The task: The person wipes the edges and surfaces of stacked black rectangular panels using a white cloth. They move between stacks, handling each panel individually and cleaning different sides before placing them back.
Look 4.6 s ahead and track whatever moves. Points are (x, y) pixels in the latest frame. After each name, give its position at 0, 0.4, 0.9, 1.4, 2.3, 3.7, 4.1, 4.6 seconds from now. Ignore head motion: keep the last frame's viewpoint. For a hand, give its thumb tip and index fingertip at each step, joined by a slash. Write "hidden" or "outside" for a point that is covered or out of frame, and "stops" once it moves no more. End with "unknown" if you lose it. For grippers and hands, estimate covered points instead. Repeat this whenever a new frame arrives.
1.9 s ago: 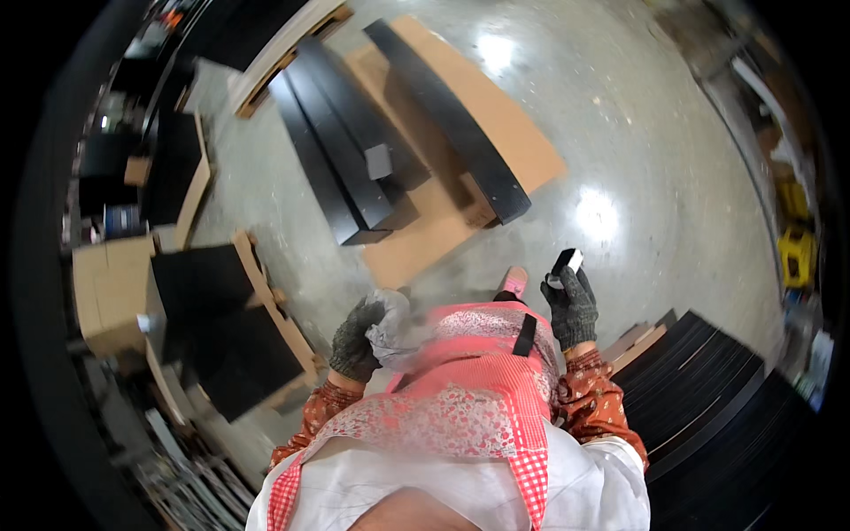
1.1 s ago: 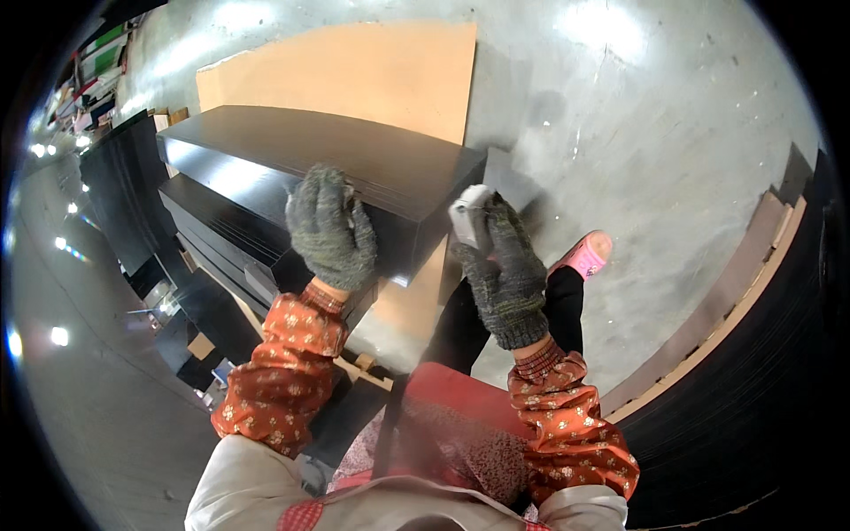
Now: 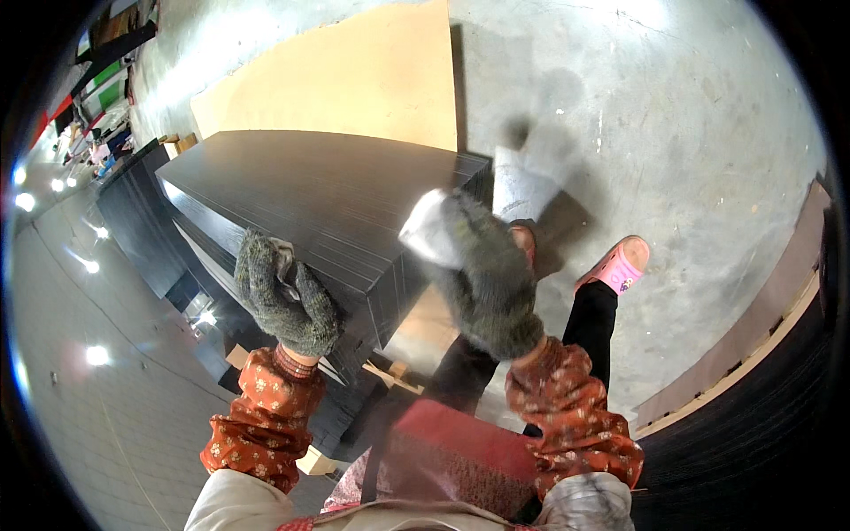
crumpled grey-white cloth: (283, 262) (281, 265) (280, 264) (274, 263) (274, 259) (264, 242) (262, 238) (247, 234)
white and black sanding block: (426, 226) (463, 187) (503, 169) (463, 189) (498, 173) (408, 319) (437, 275) (449, 246)
left hand: (295, 267)/(261, 242) (290, 270)/(257, 246) (286, 268)/(255, 241) (284, 272)/(248, 247) (281, 261)/(253, 239) (276, 241)/(244, 219) (270, 237)/(239, 216) (261, 231)/(230, 209)
right hand: (432, 265)/(452, 201) (459, 211)/(479, 170) (491, 186)/(511, 154) (462, 213)/(481, 170) (485, 188)/(511, 157) (405, 328)/(433, 303) (412, 293)/(453, 272) (430, 262)/(477, 241)

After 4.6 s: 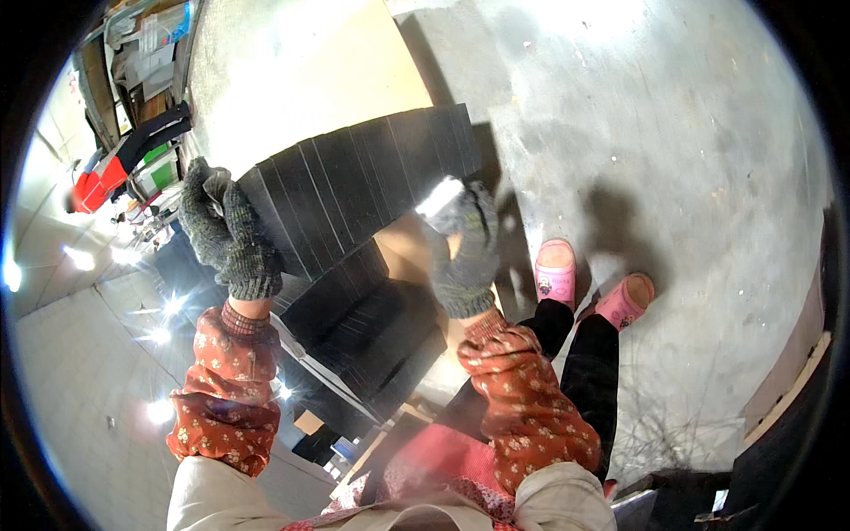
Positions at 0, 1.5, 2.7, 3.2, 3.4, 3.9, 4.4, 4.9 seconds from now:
crumpled grey-white cloth: (216, 189) (220, 193) (400, 182) (440, 158) (426, 142) (378, 144) (396, 144) (413, 144)
white and black sanding block: (441, 202) (525, 233) (619, 334) (632, 339) (640, 329) (619, 319) (639, 242) (660, 147)
left hand: (229, 186)/(203, 165) (221, 191)/(206, 172) (460, 210)/(467, 196) (481, 172)/(492, 151) (502, 169)/(514, 140) (351, 159)/(361, 103) (489, 116)/(486, 112) (410, 161)/(445, 123)
right hand: (426, 229)/(470, 187) (504, 252)/(540, 225) (588, 359)/(634, 317) (602, 368)/(647, 331) (607, 359)/(653, 317) (585, 355)/(646, 306) (588, 288)/(661, 226) (595, 220)/(693, 120)

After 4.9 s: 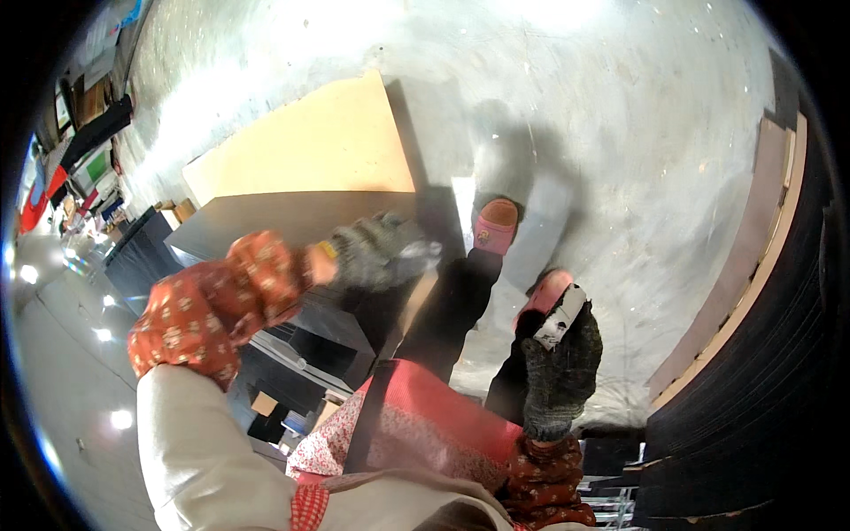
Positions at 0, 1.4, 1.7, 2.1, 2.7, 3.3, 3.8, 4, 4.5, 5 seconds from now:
crumpled grey-white cloth: (418, 254) (410, 110) (329, 119) (309, 135) (240, 187) hidden hidden hidden (237, 185) (228, 181)
white and black sanding block: (559, 316) hidden outside (206, 20) (235, 143) (289, 143) (242, 168) (242, 165) (276, 143) (236, 167)
left hand: (415, 263)/(441, 242) (389, 103)/(401, 103) (316, 124)/(320, 116) (297, 141)/(312, 143) (244, 183)/(246, 210) (246, 178)/(247, 209) (246, 176)/(252, 205) (245, 176)/(250, 206) (251, 179)/(254, 215) (241, 174)/(244, 209)

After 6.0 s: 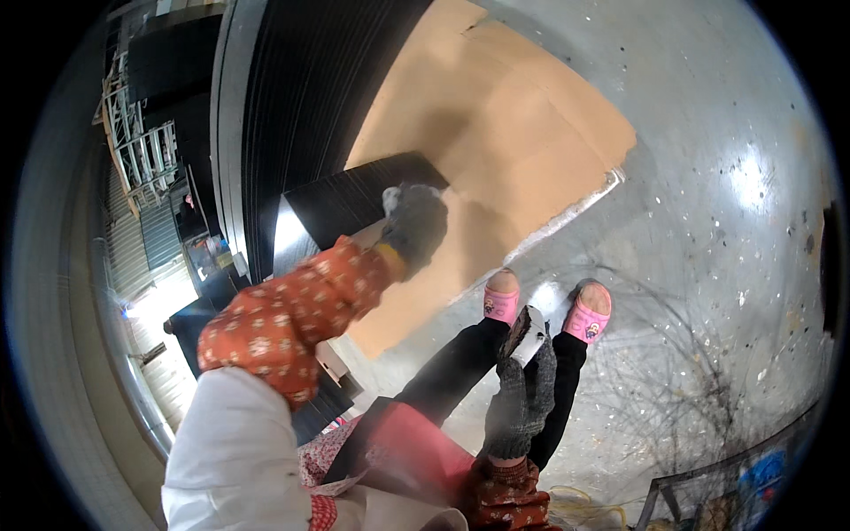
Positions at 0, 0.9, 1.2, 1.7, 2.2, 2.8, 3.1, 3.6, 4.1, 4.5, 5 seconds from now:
crumpled grey-white cloth: (394, 200) (295, 310) (279, 305) (298, 329) (284, 321) (287, 324) (288, 323) (277, 311) (283, 316) (287, 326) (290, 328)
white and black sanding block: (527, 336) (310, 183) (380, 157) (420, 152) (414, 155) (418, 121) (411, 144) (394, 156) (404, 127) (400, 154) (409, 154)
left hand: (435, 226)/(426, 212) (285, 312)/(308, 290) (280, 291)/(287, 311) (292, 323)/(317, 316) (273, 315)/(298, 306) (275, 312)/(301, 305) (272, 312)/(301, 307) (267, 296)/(291, 299) (271, 305)/(302, 301) (276, 314)/(296, 305) (282, 317)/(304, 310)
right hand: (507, 364)/(534, 337) (323, 204)/(309, 171) (382, 168)/(382, 146) (413, 154)/(426, 145) (408, 166)/(422, 140) (409, 125)/(430, 120) (405, 154)/(416, 136) (396, 164)/(394, 144) (401, 135)/(410, 116) (401, 178)/(395, 148) (415, 165)/(410, 145)

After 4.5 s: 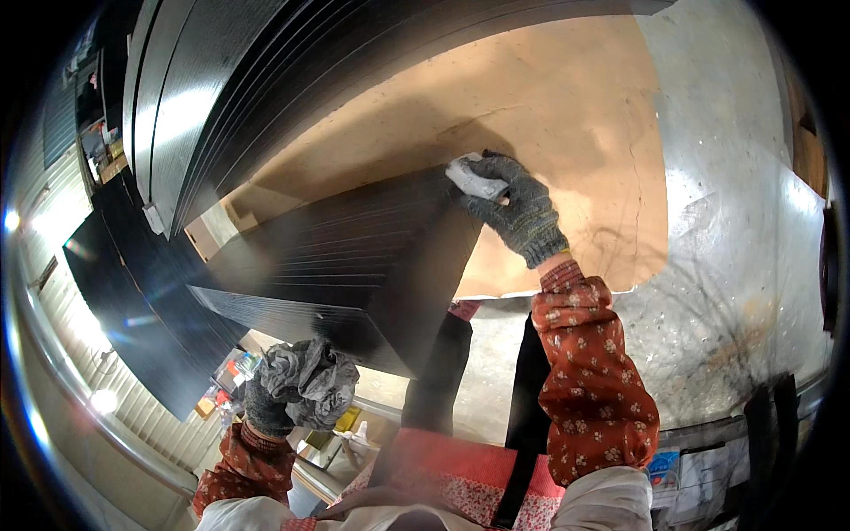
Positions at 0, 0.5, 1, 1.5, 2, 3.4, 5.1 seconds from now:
crumpled grey-white cloth: (311, 381) (310, 378) (305, 375) (265, 344) (395, 280) (466, 190) hidden
white and black sanding block: (474, 178) (477, 174) (429, 217) (406, 254) (427, 369) (417, 367) hidden
left hand: (286, 363)/(311, 348) (295, 364)/(318, 350) (267, 357)/(300, 336) (252, 362)/(242, 303) (370, 313)/(384, 247) (474, 199)/(479, 187) unknown
right hand: (466, 209)/(471, 167) (481, 194)/(483, 163) (437, 262)/(412, 214) (427, 280)/(405, 248) (417, 413)/(435, 345) (412, 402)/(434, 341) unknown

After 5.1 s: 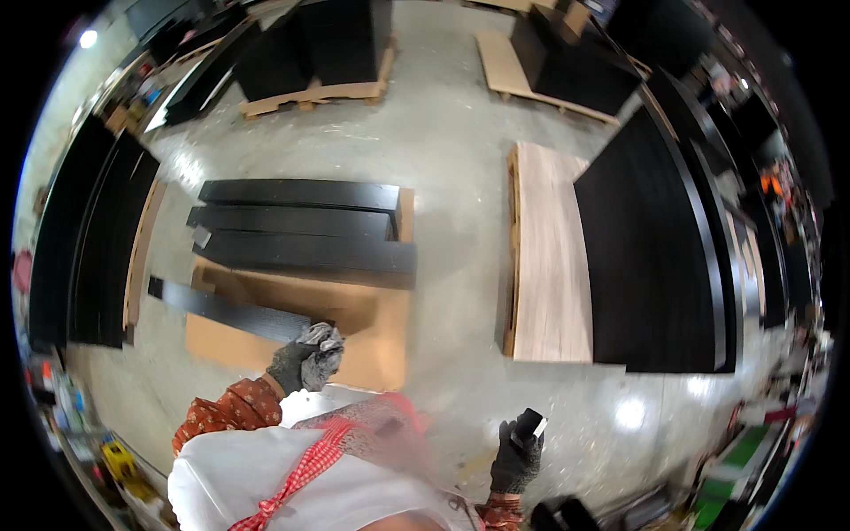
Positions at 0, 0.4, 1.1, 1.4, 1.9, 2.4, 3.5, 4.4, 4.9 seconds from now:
crumpled grey-white cloth: (321, 354) (353, 290) (371, 111) (347, 129) (277, 80) (242, 74) (275, 51) (270, 101) (268, 103)
white and black sanding block: (530, 425) (572, 266) (519, 58) (433, 25) (362, 26) (312, 41) (300, 67) (285, 43) (290, 48)
left hand: (316, 339)/(324, 337) (369, 291)/(369, 288) (361, 108)/(361, 109) (342, 125)/(328, 131) (266, 78)/(265, 82) (235, 72)/(237, 74) (272, 47)/(275, 42) (268, 104)/(269, 96) (266, 106)/(266, 98)
right hand: (507, 428)/(523, 418) (552, 275)/(564, 264) (526, 59)/(517, 61) (441, 21)/(435, 26) (365, 23)/(364, 25) (308, 42)/(316, 42) (296, 72)/(304, 65) (283, 50)/(288, 41) (288, 54)/(293, 46)

